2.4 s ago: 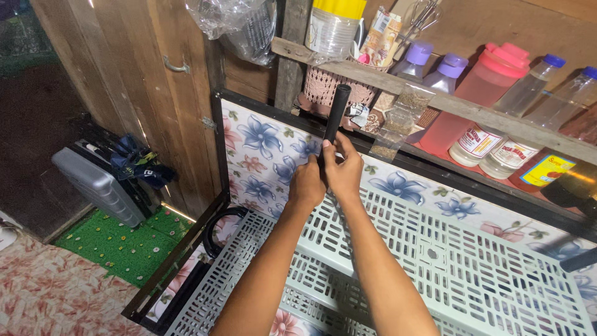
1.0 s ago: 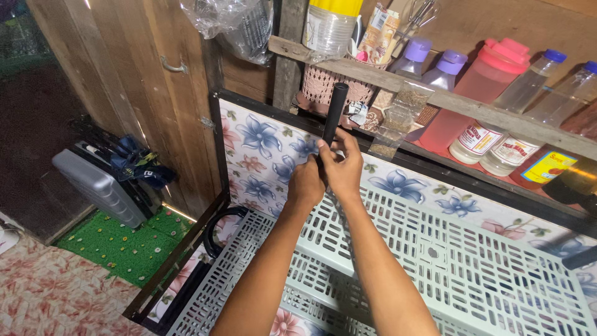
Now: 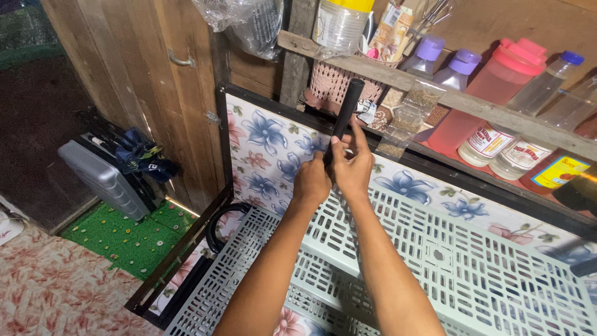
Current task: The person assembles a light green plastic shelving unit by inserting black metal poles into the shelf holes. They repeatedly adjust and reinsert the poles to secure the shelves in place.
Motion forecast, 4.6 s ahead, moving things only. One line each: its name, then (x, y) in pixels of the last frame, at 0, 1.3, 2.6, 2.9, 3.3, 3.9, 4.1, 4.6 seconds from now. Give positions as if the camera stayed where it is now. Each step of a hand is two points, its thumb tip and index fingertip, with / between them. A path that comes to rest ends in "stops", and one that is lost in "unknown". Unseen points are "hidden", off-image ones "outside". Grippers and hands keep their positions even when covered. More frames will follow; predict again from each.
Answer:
right hand: (335, 141)/(351, 119) (333, 138)/(344, 123) (331, 138)/(341, 128) stops

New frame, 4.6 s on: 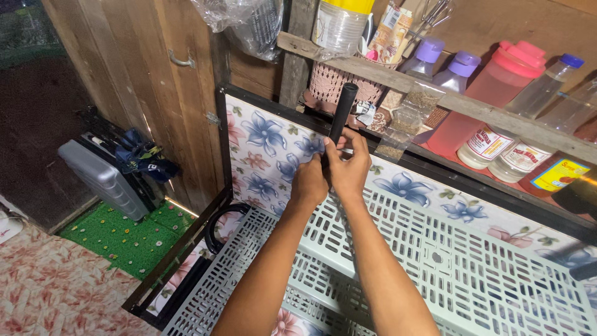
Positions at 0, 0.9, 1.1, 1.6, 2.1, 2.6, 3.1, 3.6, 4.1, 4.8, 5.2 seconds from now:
right hand: (327, 140)/(338, 131) (330, 140)/(342, 121) (327, 141)/(340, 123) (325, 142)/(342, 124) (327, 140)/(343, 123) (330, 139)/(341, 124) (333, 140)/(344, 120) (335, 139)/(350, 120) (333, 140)/(351, 119) (334, 139)/(345, 126) (330, 140)/(343, 133)

